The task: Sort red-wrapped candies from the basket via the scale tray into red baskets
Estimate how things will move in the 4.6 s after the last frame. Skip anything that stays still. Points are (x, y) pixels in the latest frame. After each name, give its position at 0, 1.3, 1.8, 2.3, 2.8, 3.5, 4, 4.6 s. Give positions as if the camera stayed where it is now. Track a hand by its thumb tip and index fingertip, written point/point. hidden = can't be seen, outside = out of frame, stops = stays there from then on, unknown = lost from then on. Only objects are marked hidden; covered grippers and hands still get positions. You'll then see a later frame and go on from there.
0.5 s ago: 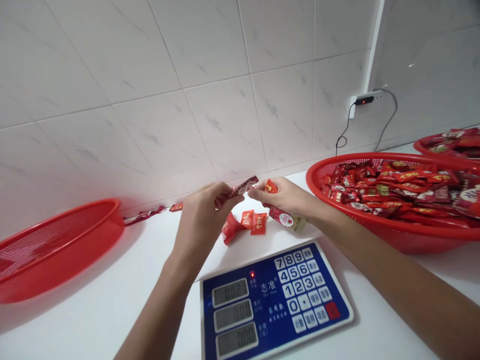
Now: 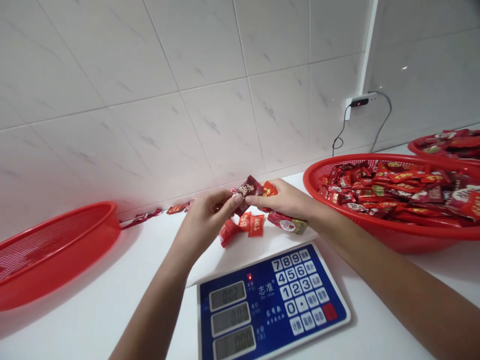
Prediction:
maroon candy with white lettering: (246, 192) hidden hidden (244, 211) stops
pink and green candy packet: (287, 223) (248, 202) (249, 201) (233, 190) (243, 196) (237, 213) (239, 221) (239, 221)
orange-red candy with yellow lettering: (269, 190) (275, 184) (272, 187) (273, 184) (270, 189) (269, 185) (241, 205) (244, 201)
red and black candy: hidden (287, 208) (281, 209) (280, 206) (280, 210) (281, 206) (279, 216) (281, 210)
left hand: (242, 194)/(243, 208) (254, 202)/(243, 203) (243, 193)/(241, 199) (227, 193)/(226, 203) (243, 197)/(237, 210) (235, 203)/(231, 216) (250, 209)/(249, 213) (251, 204)/(246, 209)
right hand: (244, 205)/(257, 204) (247, 191)/(262, 204) (240, 197)/(261, 203) (244, 186)/(251, 201) (243, 202)/(255, 203) (251, 183)/(256, 199) (240, 203)/(249, 209) (244, 199)/(254, 205)

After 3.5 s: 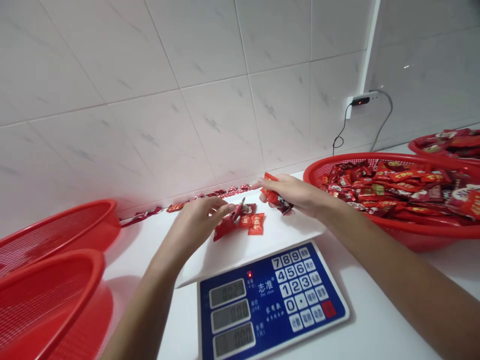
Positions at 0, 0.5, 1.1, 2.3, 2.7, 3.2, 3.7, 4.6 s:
orange-red candy with yellow lettering: (269, 183) (241, 203) (245, 199) (246, 228) stops
red and black candy: (281, 204) (280, 214) (282, 208) (250, 190) (248, 193) (244, 188) (249, 199) (257, 211)
left hand: (236, 201)/(231, 214) (251, 207)/(250, 211) (251, 202)/(247, 207) (256, 197)/(249, 194) (248, 199)/(242, 197) (236, 181)/(245, 201) (247, 204)/(241, 199) (222, 188)/(221, 190)
right hand: (251, 181)/(256, 196) (241, 200)/(249, 207) (245, 197)/(254, 202) (247, 192)/(240, 182) (241, 199)/(247, 203) (240, 194)/(242, 189) (248, 206)/(245, 201) (301, 175)/(299, 169)

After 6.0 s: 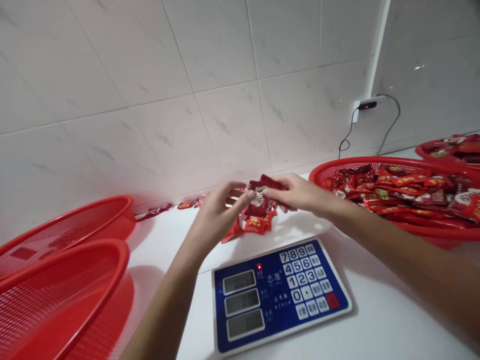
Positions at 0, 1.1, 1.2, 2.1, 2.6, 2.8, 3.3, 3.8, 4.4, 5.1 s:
maroon candy packet with white emblem: (257, 200) (251, 213) stops
dark red candy packet with gold print: (271, 185) (282, 171) (281, 172) (267, 191) (272, 231) (272, 231) (272, 231) (274, 233) (259, 207) (255, 198)
small red candy with white mark: hidden (301, 187) (300, 187) (289, 189) (283, 190) (286, 186) (283, 188) (274, 204) (276, 210) (278, 216)
left hand: (255, 192)/(252, 192) (238, 185)/(238, 188) (242, 186)/(242, 188) (244, 187)/(243, 191) (246, 187)/(245, 191) (247, 188)/(246, 192) (247, 188)/(246, 192) (246, 190)/(247, 192) (262, 214)/(270, 201) (256, 198)/(258, 189)
right hand: (261, 191)/(263, 197) (275, 168)/(284, 177) (275, 169)/(284, 177) (268, 191)/(256, 194) (264, 204)/(263, 165) (267, 195)/(263, 164) (267, 195)/(262, 172) (260, 225)/(268, 216) (263, 191)/(263, 159) (257, 175)/(257, 149)

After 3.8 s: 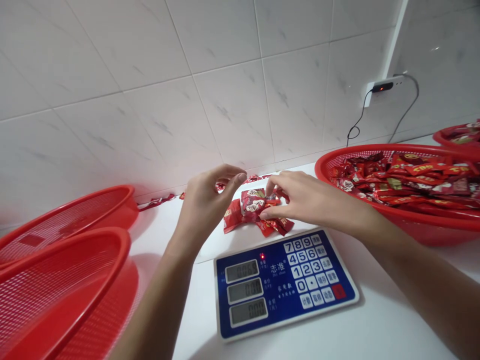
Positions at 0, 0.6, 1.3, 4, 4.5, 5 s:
dark red candy packet with gold print: (278, 222) (262, 193) (258, 181) hidden hidden hidden
small red candy with white mark: (278, 192) (280, 198) (283, 205) (283, 205) (283, 205) hidden
left hand: (247, 177)/(249, 180) (265, 202)/(274, 189) (259, 184)/(261, 175) unknown
right hand: (263, 214)/(271, 205) (266, 178)/(266, 144) (260, 158)/(260, 132) unknown

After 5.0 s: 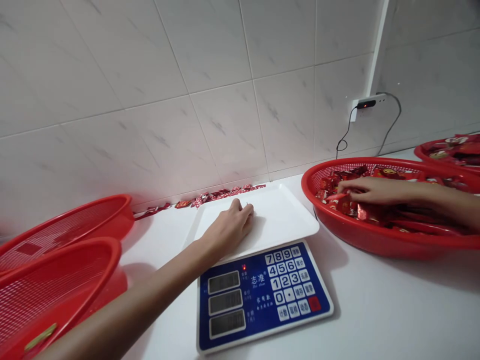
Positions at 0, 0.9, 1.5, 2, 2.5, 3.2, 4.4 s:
small orange-red square candy: hidden (251, 201) (247, 214) stops
long orange-red candy: hidden (251, 186) (252, 196) (251, 194) (247, 195) (247, 197) (230, 192)
left hand: (250, 215)/(250, 219) (235, 209)/(231, 208) unknown

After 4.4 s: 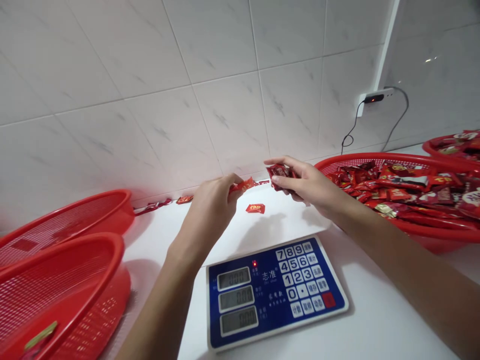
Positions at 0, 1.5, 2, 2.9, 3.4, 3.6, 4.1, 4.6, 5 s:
long orange-red candy: (242, 185) (246, 214) stops
dark red candy with nut picture: (280, 174) (272, 189) (281, 185) (259, 179) (263, 178) (259, 180) (271, 211) stops
dark red candy with white label: hidden hidden hidden (286, 176) (290, 174) (285, 177) (277, 187) (269, 186) (256, 195)
left hand: (239, 189)/(244, 193) (262, 185)/(264, 191) (280, 201)/(284, 202) (257, 186)/(252, 186) (240, 175)/(243, 171) (258, 186)/(253, 196) (244, 180)/(240, 189) (258, 191)/(264, 189) (249, 186)/(255, 188)
right hand: (271, 179)/(262, 166) (252, 190)/(257, 184) (274, 168)/(280, 176) (261, 183)/(268, 188) (264, 175)/(270, 183) (262, 180)/(276, 191) (262, 191)/(262, 174) (254, 202)/(247, 174) (256, 179)/(248, 187)

